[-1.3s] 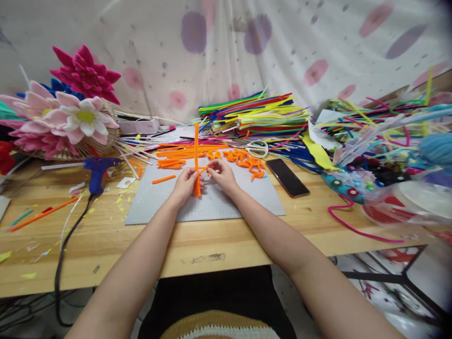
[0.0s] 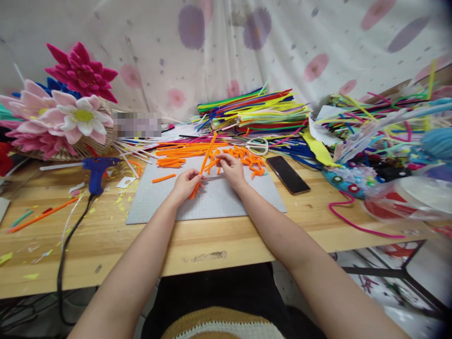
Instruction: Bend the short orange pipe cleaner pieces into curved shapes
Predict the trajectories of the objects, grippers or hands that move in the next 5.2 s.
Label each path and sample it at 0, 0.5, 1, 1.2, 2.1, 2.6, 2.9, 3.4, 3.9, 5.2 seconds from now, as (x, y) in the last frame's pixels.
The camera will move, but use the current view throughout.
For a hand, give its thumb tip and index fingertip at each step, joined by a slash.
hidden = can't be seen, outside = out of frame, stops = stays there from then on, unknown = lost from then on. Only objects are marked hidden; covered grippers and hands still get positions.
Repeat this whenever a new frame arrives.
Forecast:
orange pipe cleaner bundle with long stems: (201, 173) (207, 172) (207, 171) (210, 167) (204, 173) (197, 172) (192, 170) (194, 168) (191, 167) (186, 166)
short orange pipe cleaner piece: (210, 166) (209, 180) hidden hidden hidden hidden hidden hidden hidden hidden
left hand: (203, 177)/(202, 178) (206, 177)/(206, 179) (204, 174)/(206, 175) (202, 173)/(204, 176) (209, 173)/(204, 174) (202, 170)/(197, 171) (197, 168)/(192, 170) (199, 167)/(193, 168) (195, 162)/(195, 164) (185, 158)/(188, 162)
right hand: (220, 160)/(216, 157) (212, 170)/(207, 161) (208, 169)/(206, 163) (214, 161)/(212, 160) (206, 166)/(208, 156) (201, 174)/(205, 176) (199, 175)/(202, 177) (201, 170)/(201, 172) (195, 173)/(197, 177) (199, 173)/(202, 177)

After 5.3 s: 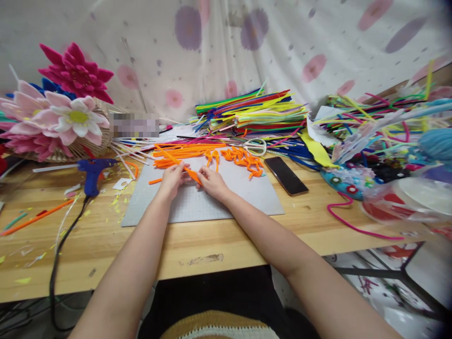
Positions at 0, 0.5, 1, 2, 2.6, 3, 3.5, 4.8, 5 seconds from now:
orange pipe cleaner bundle with long stems: (185, 169) (188, 168) (185, 169) (182, 168) (187, 167) (187, 167) (175, 167) (195, 173) (195, 173)
left hand: (185, 161)/(188, 165) (188, 164)/(189, 166) (186, 161)/(185, 165) (181, 161)/(183, 163) (186, 164)/(190, 166) (188, 165)/(186, 165) (172, 163)/(173, 162) (200, 171)/(194, 174) (200, 170)/(193, 174)
right hand: (197, 175)/(199, 178) (197, 174)/(199, 178) (194, 175)/(198, 180) (189, 178)/(189, 185) (195, 173)/(195, 183) (192, 175)/(196, 187) (189, 183)/(195, 192) (197, 180)/(200, 176) (199, 179)/(200, 176)

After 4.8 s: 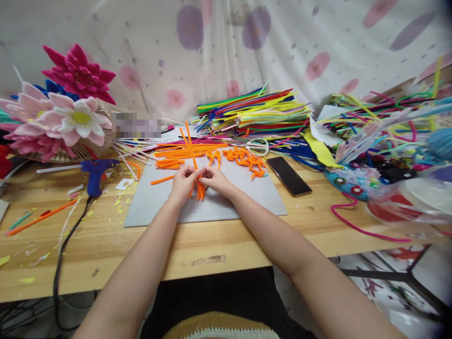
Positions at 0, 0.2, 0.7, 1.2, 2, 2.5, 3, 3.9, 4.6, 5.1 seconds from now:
left hand: (201, 171)/(195, 174) (202, 171)/(195, 174) (201, 172)/(194, 176) (201, 171)/(194, 176) (202, 174)/(196, 175) (202, 176)/(199, 174) (202, 177)/(202, 173) stops

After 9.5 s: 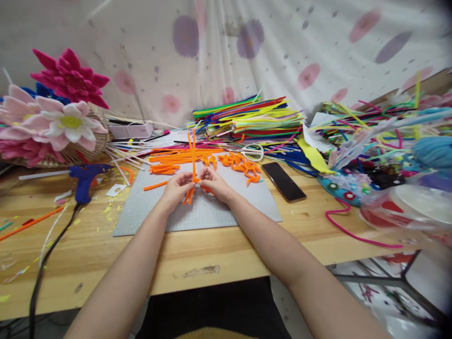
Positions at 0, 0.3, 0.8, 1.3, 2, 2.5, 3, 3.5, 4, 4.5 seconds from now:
left hand: (199, 184)/(196, 177) (198, 182)/(196, 176) (194, 177)/(188, 173) (193, 175)/(189, 172) (192, 172)/(191, 175) (193, 179)/(191, 173) (197, 180)/(195, 173) (193, 176)/(190, 174) (191, 171)/(195, 171) (191, 170)/(194, 170)
right hand: (198, 183)/(202, 177) (197, 183)/(202, 177) (189, 181)/(195, 181) (189, 183)/(192, 185) (188, 179)/(191, 191) (194, 181)/(196, 182) (192, 186)/(196, 182) (192, 185)/(197, 183) (192, 181)/(190, 186) (187, 177)/(190, 186)

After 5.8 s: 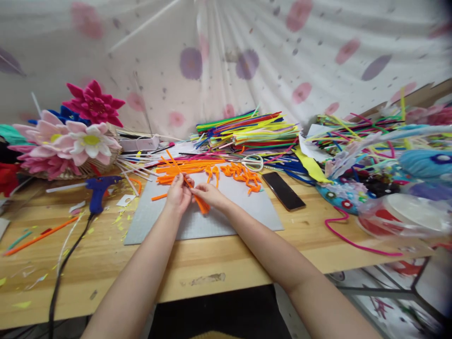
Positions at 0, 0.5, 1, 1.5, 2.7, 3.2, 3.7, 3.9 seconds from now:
orange pipe cleaner bundle with long stems: (187, 185) (178, 174) (180, 172) (184, 174) (191, 183) (200, 179) stops
left hand: (182, 173)/(184, 174) (174, 159)/(176, 156) (174, 159)/(173, 157) (179, 159)/(183, 158) (197, 182)/(199, 186) (206, 182)/(205, 186) stops
right hand: (189, 191)/(193, 194) (182, 181)/(186, 189) (184, 181)/(185, 190) (189, 186)/(191, 193) unknown

